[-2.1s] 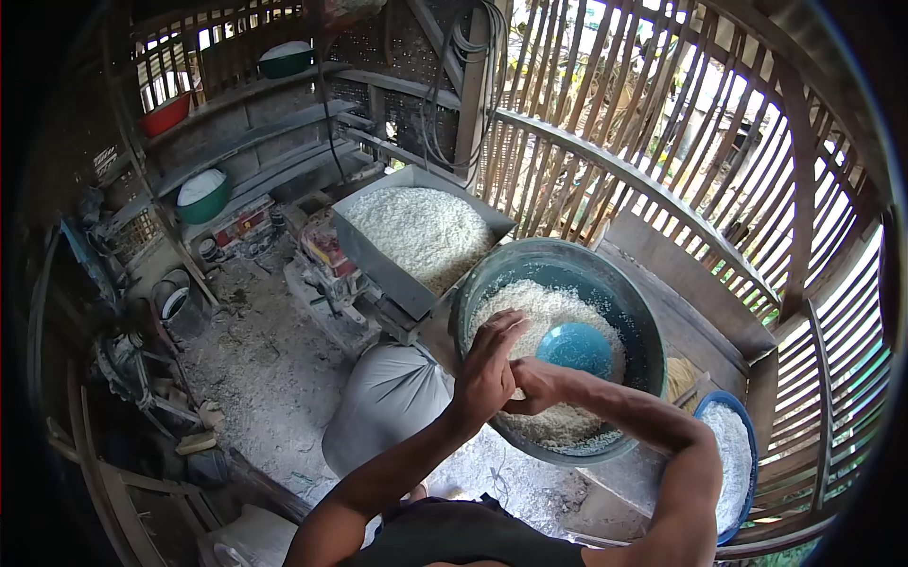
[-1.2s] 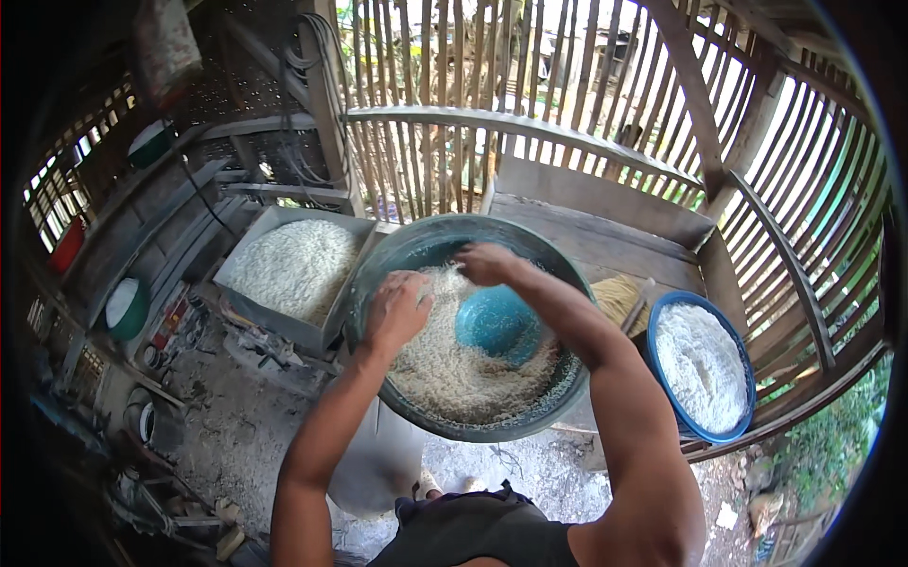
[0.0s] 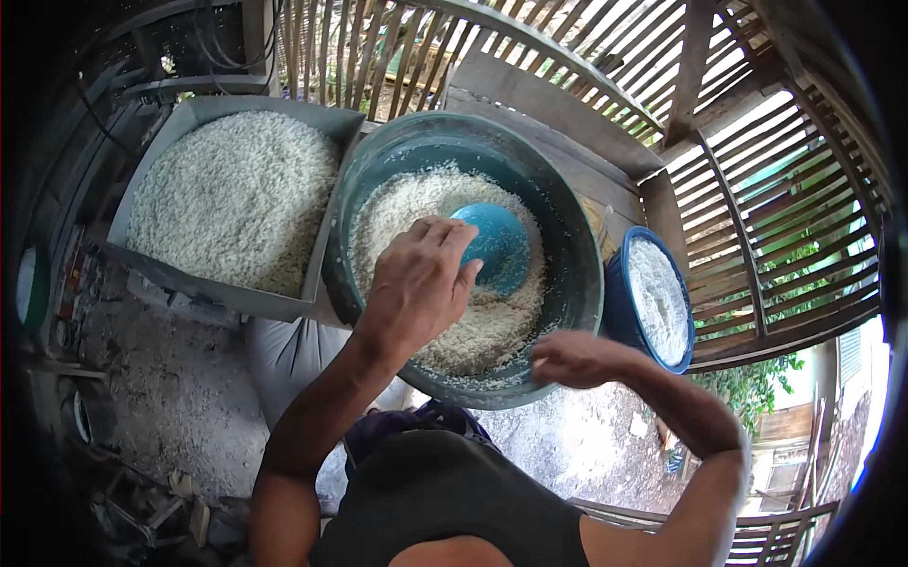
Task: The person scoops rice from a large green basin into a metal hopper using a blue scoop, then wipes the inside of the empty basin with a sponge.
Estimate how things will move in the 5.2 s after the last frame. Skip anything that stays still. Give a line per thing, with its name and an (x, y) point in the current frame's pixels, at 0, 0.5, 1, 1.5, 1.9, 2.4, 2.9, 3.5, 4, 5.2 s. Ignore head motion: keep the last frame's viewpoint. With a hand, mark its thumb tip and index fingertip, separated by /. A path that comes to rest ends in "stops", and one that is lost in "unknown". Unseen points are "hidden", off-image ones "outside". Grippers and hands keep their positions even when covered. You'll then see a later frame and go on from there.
left hand: (471, 263)/(470, 229) (441, 232)/(449, 214) (391, 217)/(397, 199) (395, 233)/(390, 218) (377, 202)/(363, 187) (387, 237)/(381, 225) (409, 297)/(402, 286) (413, 308)/(394, 285) (384, 284)/(379, 267) (451, 201)/(451, 214)
right hand: (532, 373)/(541, 372) (449, 347)/(427, 327) (445, 281)/(422, 263) (429, 272)/(410, 245) (412, 275)/(391, 260) (411, 219)/(393, 216) (394, 247)/(379, 252) (447, 236)/(420, 237) (442, 378)/(410, 356) (500, 242)/(494, 214)

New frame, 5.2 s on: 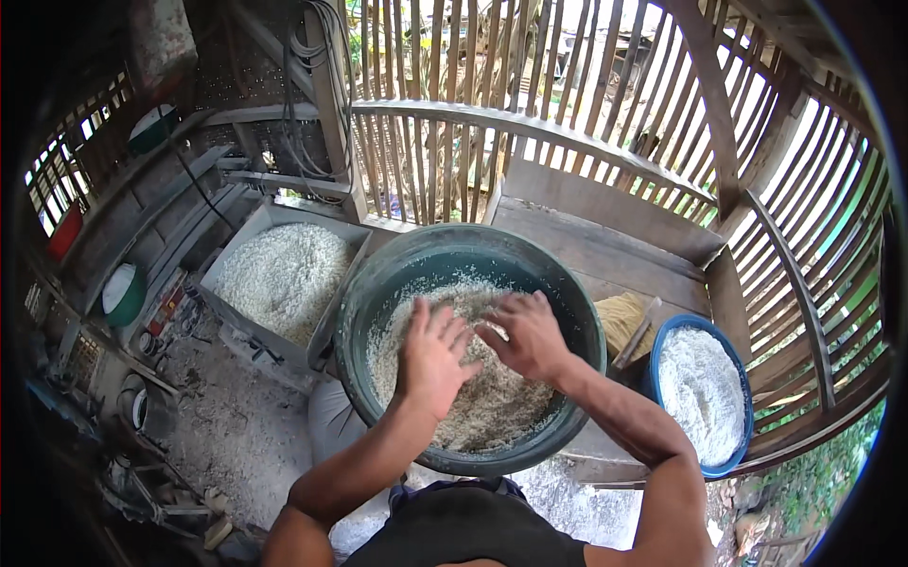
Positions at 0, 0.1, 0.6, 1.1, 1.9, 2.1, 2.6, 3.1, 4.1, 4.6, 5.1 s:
left hand: (417, 296)/(450, 311) (394, 306)/(425, 318) (463, 337)/(478, 338) (443, 373)/(433, 382) (468, 387)/(461, 357) (450, 355)/(445, 318) (463, 416)/(466, 373) (445, 415)/(451, 395) (235, 273)/(194, 259) (255, 289)/(202, 270) (255, 289)/(201, 269)
right hand: (483, 335)/(485, 310) (459, 317)/(454, 288) (453, 325)/(459, 340) (508, 350)/(508, 323) (512, 372)/(517, 350) (560, 342)/(573, 318) (480, 400)/(492, 372) (481, 392)/(487, 374) (272, 231)/(280, 215) (273, 263)/(274, 258) (277, 233)/(290, 239)

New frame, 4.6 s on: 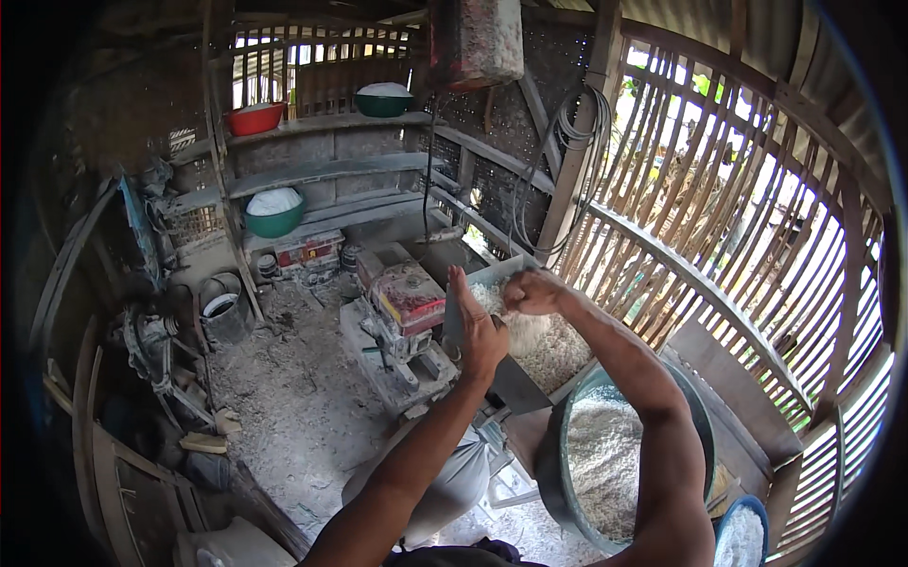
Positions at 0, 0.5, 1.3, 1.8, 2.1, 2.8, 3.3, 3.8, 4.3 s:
left hand: (488, 317)/(457, 271) (489, 318)/(459, 271) (486, 319)/(469, 271) (486, 314)/(475, 270) (483, 316)/(471, 272) (481, 315)/(471, 272) (484, 315)/(473, 274) (488, 312)/(480, 273) (516, 304)/(523, 296)
right hand: (500, 303)/(499, 298) (523, 282)/(523, 293) (559, 302)/(559, 300) (551, 312)/(555, 323) (556, 338)/(550, 347) (574, 351)/(570, 364) (574, 318)/(568, 320) (546, 278)/(539, 271) (555, 319)/(551, 306)

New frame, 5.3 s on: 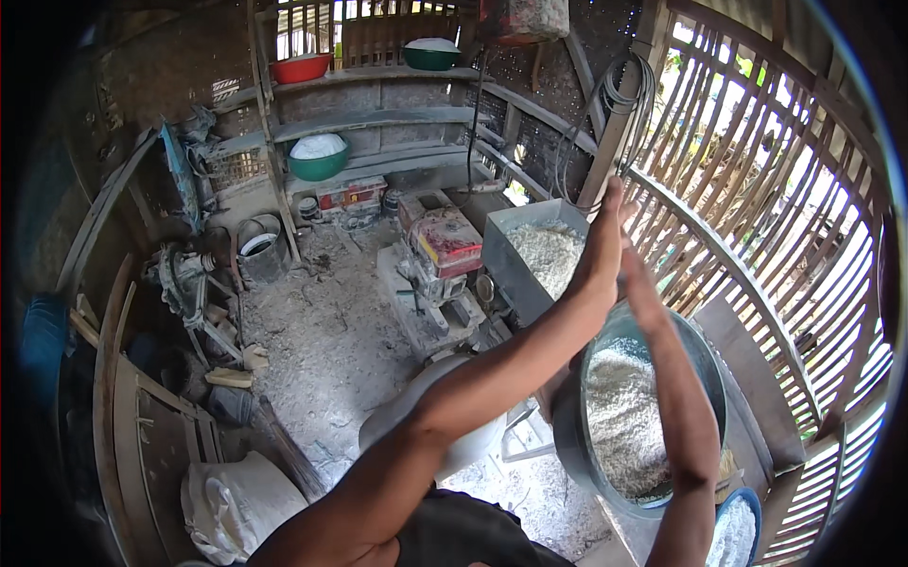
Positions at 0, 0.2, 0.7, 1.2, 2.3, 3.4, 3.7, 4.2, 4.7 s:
left hand: (605, 189)/(609, 204) (670, 360)/(665, 338) (647, 439)/(670, 410) (639, 441)/(642, 426) stops
right hand: (627, 249)/(630, 239) (668, 332)/(667, 326) (659, 458)/(675, 433) (660, 450)/(664, 440) (657, 449)/(657, 440) stops

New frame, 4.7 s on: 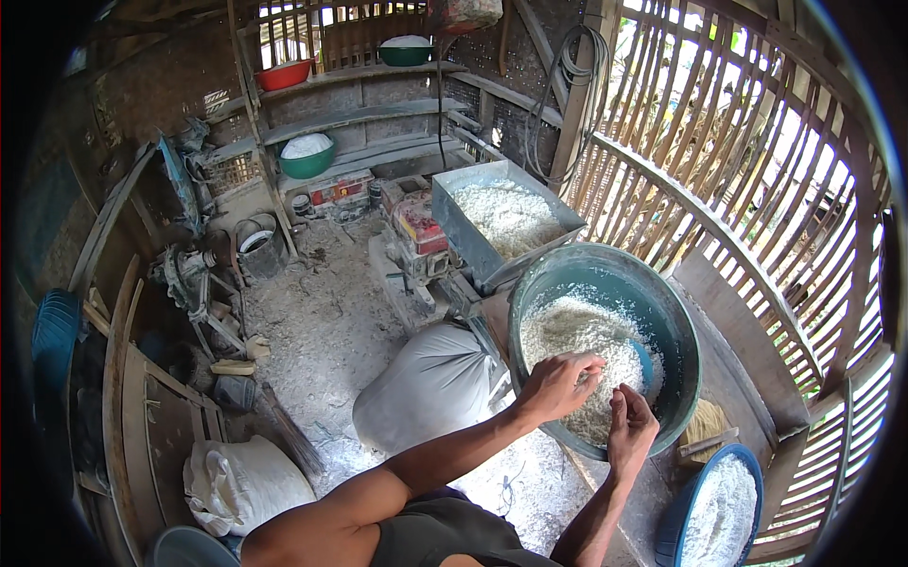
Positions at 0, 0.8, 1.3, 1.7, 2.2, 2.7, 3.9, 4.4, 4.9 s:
blue plastic scoop bowl: (644, 364) (644, 364) (644, 364) (644, 364) hidden hidden hidden (646, 376) (624, 361)
left hand: (599, 377)/(598, 363) (599, 376)/(599, 363) (602, 374)/(614, 354) (588, 334)/(596, 323) (649, 368)/(647, 331) (612, 342)/(600, 309) (580, 371)/(585, 360) (583, 380)/(590, 367) (583, 383)/(592, 369)
right hand: (620, 394)/(622, 387) (621, 393)/(624, 385) (627, 383)/(635, 367) (604, 375)/(617, 342) (668, 350)/(628, 335) (609, 360)/(620, 335) (595, 307)/(597, 306) (651, 379)/(650, 382) (628, 361)/(634, 346)

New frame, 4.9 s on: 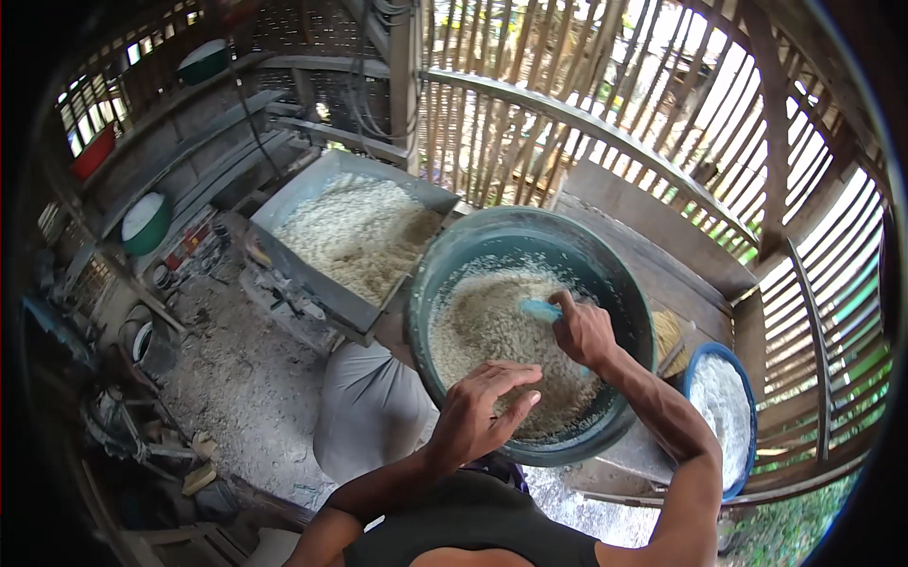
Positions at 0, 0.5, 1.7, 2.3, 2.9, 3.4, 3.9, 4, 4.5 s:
blue plastic scoop bowl: (553, 320) (595, 328) (564, 284) (429, 96) (470, 139) (598, 277) (491, 294) (492, 295) (546, 319)
left hand: (530, 396)/(533, 376) (490, 360)/(494, 341) (503, 344)/(497, 330) (508, 339)/(499, 325) (504, 340)/(494, 326) (495, 343)/(491, 332) (500, 332)/(497, 325) stops
right hand: (558, 320)/(558, 301) (617, 305)/(614, 303) (588, 270)/(577, 274) (459, 62)/(451, 54) (513, 110)/(496, 97) (616, 264)/(615, 248) (518, 296)/(513, 298) (513, 299)/(508, 303) (563, 304)/(552, 302)

